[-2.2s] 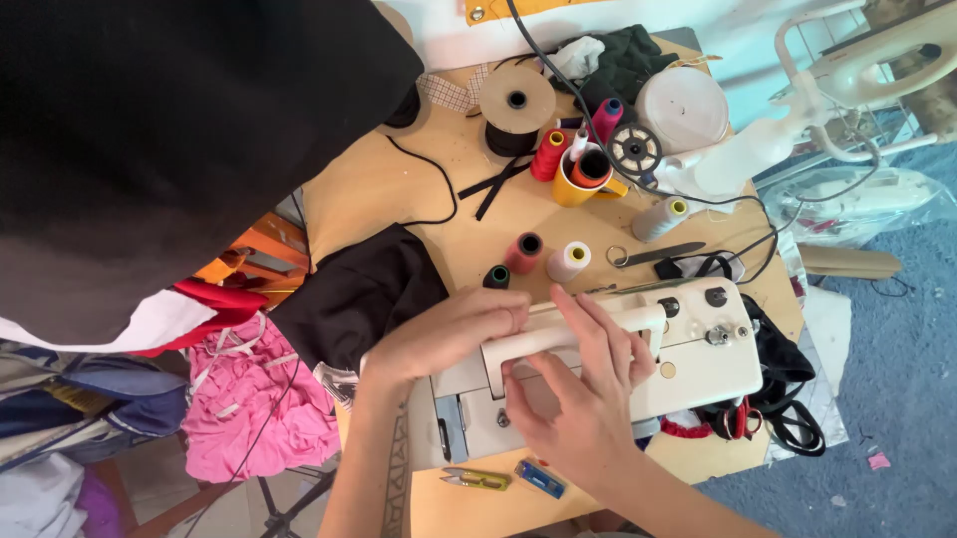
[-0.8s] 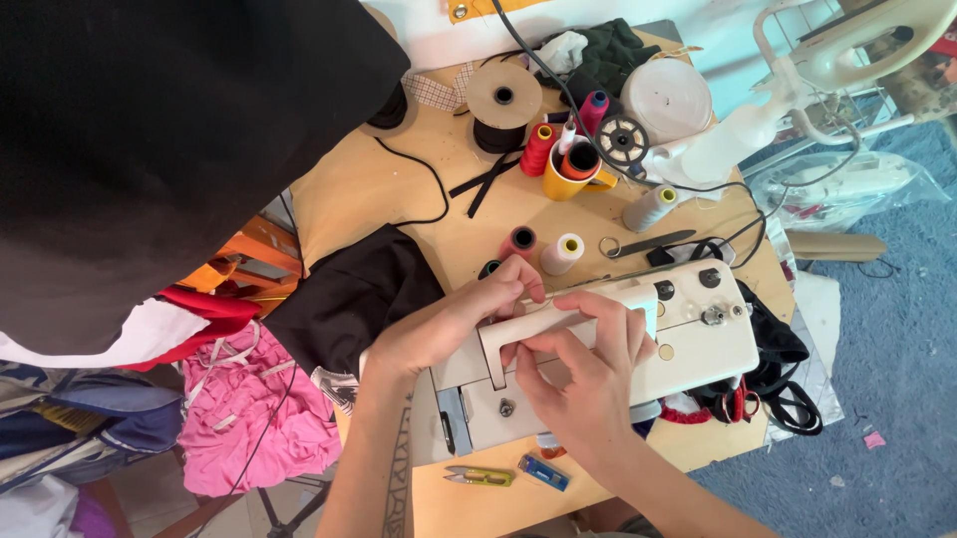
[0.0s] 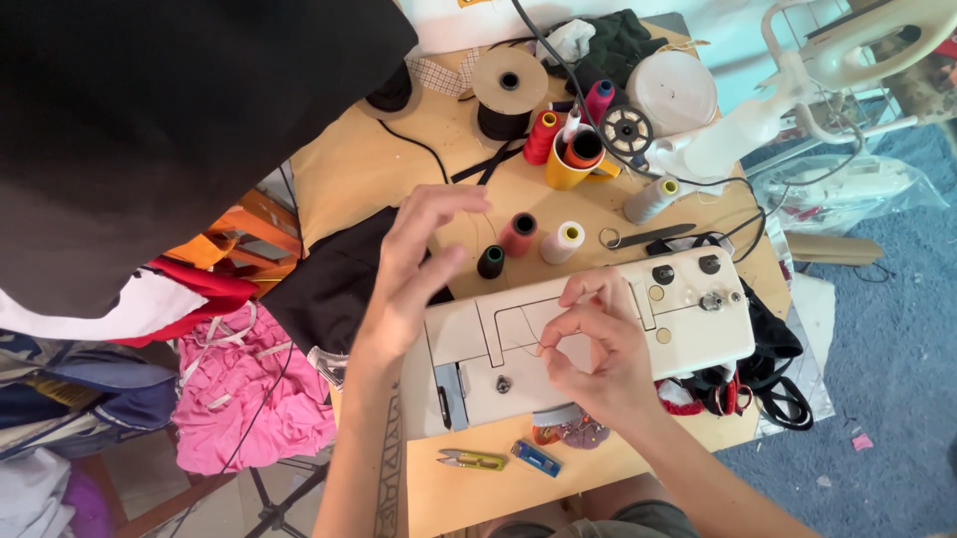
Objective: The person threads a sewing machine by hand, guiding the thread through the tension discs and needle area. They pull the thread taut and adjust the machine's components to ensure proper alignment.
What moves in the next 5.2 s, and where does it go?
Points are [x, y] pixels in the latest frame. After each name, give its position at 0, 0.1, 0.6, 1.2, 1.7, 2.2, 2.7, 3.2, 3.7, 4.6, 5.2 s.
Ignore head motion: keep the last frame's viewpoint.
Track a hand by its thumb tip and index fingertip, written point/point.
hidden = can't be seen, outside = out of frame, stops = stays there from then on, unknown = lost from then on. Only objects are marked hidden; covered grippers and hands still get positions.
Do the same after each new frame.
thin pink thread strand: [526, 329] [524, 334] [501, 375] [505, 398] [513, 401] [543, 360] [575, 363] [610, 353] [597, 356] [617, 362] [624, 359]
left hand: [462, 254]/[491, 208] [494, 302]/[521, 290] [494, 381]/[474, 389] [490, 384]/[465, 399] [494, 382]/[463, 397] [538, 357]/[523, 335] [639, 322]/[676, 310] [693, 312]/[715, 306] [679, 322]/[701, 308] [731, 337]/[736, 312] [713, 329]/[715, 314]
right hand: [545, 352]/[548, 347] [539, 350]/[537, 349] [550, 393]/[550, 409] [548, 423]/[567, 438] [546, 419]/[545, 429] [579, 364]/[576, 369] [733, 280]/[740, 294] [764, 332]/[770, 340] [741, 291]/[734, 291] [723, 339]/[729, 346] [738, 345]/[740, 333]

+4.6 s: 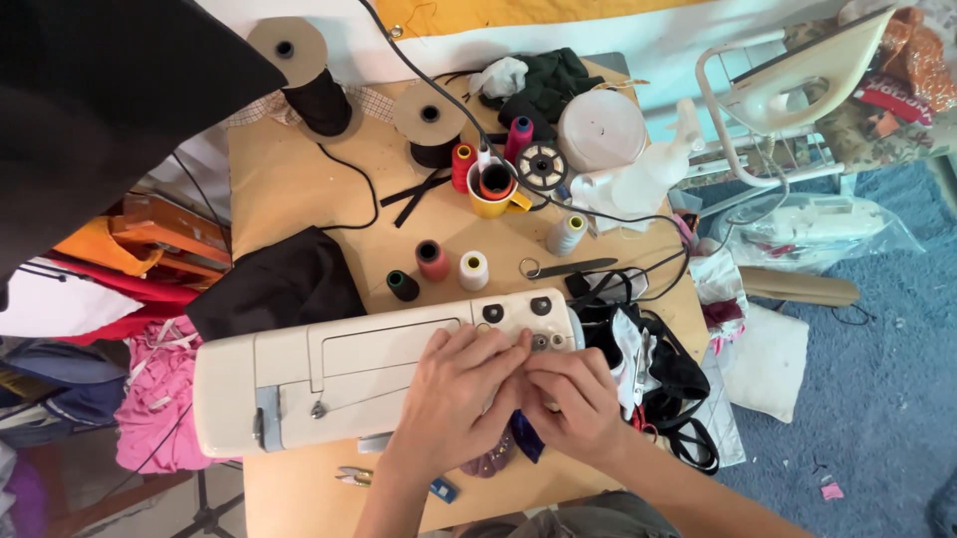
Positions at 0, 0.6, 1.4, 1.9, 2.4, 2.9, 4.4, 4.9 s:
thin pink thread strand: [410, 387] [427, 385] [435, 376] [433, 374] [435, 376] [423, 382] [386, 384] [404, 380]
pale blue handwheel: [576, 330] [576, 330] [550, 341] [550, 341] [553, 339] hidden [573, 337] [573, 337]
left hand: [515, 371]/[531, 347] [524, 362]/[529, 348] [523, 344]/[531, 337] [523, 343]/[531, 335] [522, 345]/[532, 336] [515, 348]/[513, 347] [455, 360]/[456, 368] [477, 350]/[474, 367]
right hand: [525, 373]/[530, 379] [555, 379]/[558, 367] [554, 339]/[537, 322] [542, 346]/[524, 331] [556, 338]/[541, 312] [522, 361]/[514, 350] [474, 361]/[470, 347] [492, 377]/[487, 348]

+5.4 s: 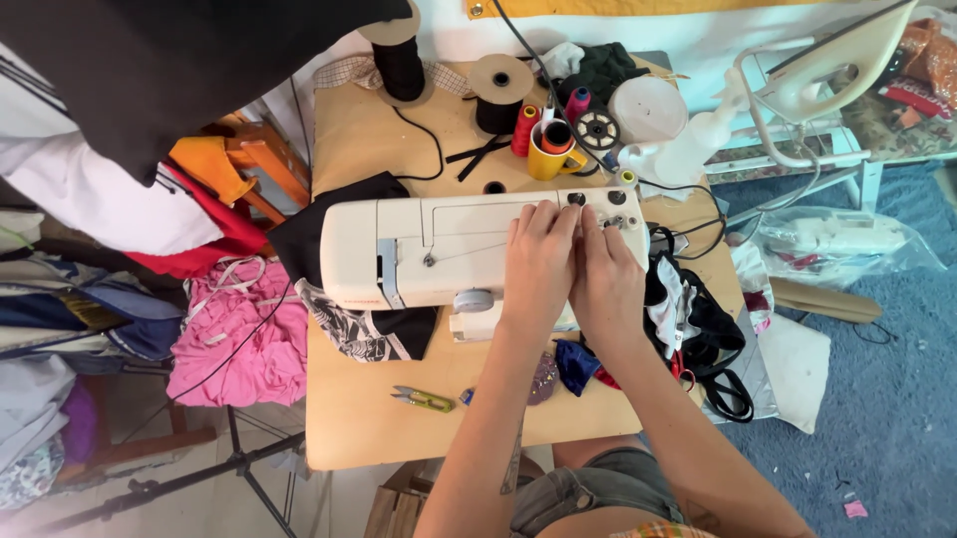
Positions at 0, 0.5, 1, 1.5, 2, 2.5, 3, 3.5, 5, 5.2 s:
thin pink thread strand: [501, 244] [532, 250] [588, 371] [595, 447] [575, 308] [539, 221] [550, 212] [556, 218] stops
left hand: [575, 222]/[577, 219] [555, 317]/[562, 275] [604, 475]/[605, 424] outside/[633, 498] [580, 382]/[590, 339] [530, 250]/[527, 226] [542, 229]/[540, 230] [549, 223]/[555, 226] [557, 224]/[566, 226] [558, 223]/[567, 226]
right hand: [582, 239]/[585, 208] [557, 295]/[553, 264] [594, 459]/[591, 419] [614, 528]/[611, 487] [579, 376]/[577, 336] [561, 250]/[555, 220] [563, 234]/[555, 211] [562, 239]/[564, 203] [573, 248]/[569, 216] [574, 250]/[570, 216]

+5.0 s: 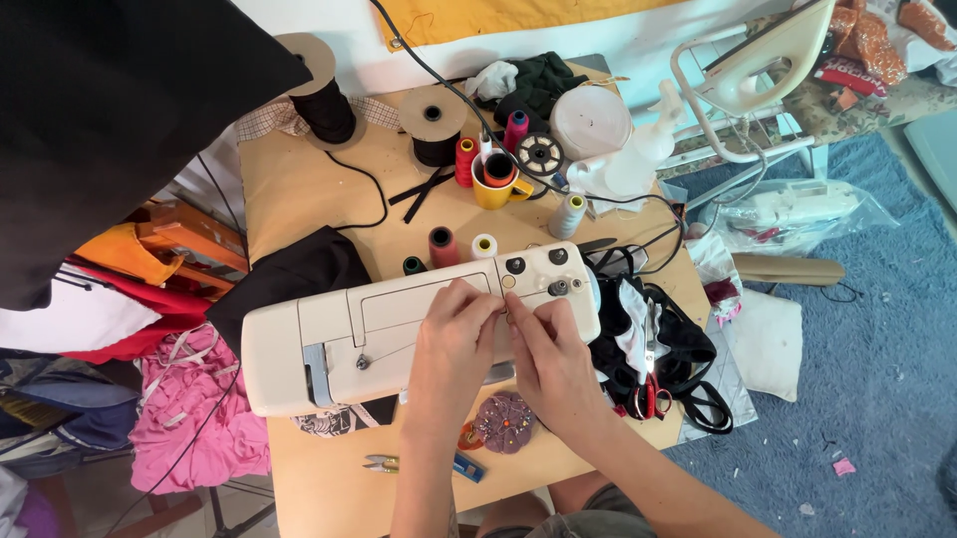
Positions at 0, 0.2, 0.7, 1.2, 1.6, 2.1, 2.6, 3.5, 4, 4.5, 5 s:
right hand: [515, 329]/[506, 296] [516, 330]/[507, 295] [524, 338]/[516, 298] [523, 340]/[512, 301] [525, 340]/[515, 300] [523, 341]/[512, 302] [528, 342]/[510, 303] [514, 342]/[507, 304] stops

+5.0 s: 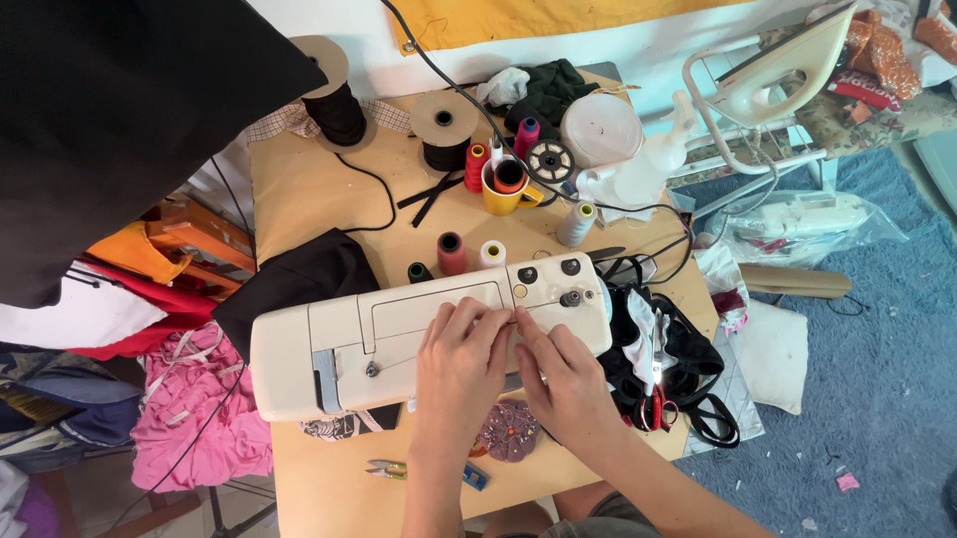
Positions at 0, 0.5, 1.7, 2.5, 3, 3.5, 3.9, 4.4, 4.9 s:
left hand: [505, 322]/[506, 324] [498, 323]/[500, 330] [477, 341]/[493, 315] [483, 327]/[497, 301] [492, 326]/[497, 304] [492, 326]/[495, 306] [493, 326]/[498, 305] [486, 324]/[503, 305] [496, 335]/[514, 294]

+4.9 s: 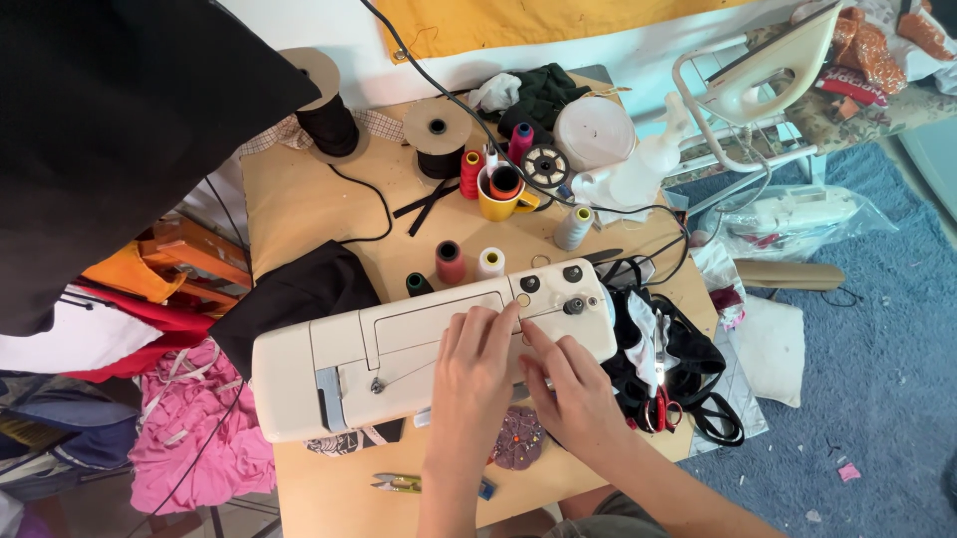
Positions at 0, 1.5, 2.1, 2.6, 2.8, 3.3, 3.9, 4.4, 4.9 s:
left hand: [501, 346]/[517, 305] [487, 333]/[487, 333] [497, 329]/[499, 339] [492, 333]/[501, 328] [489, 333]/[501, 321] [491, 334]/[499, 318] [492, 336]/[498, 335] [478, 343]/[493, 328] [475, 350]/[497, 334]

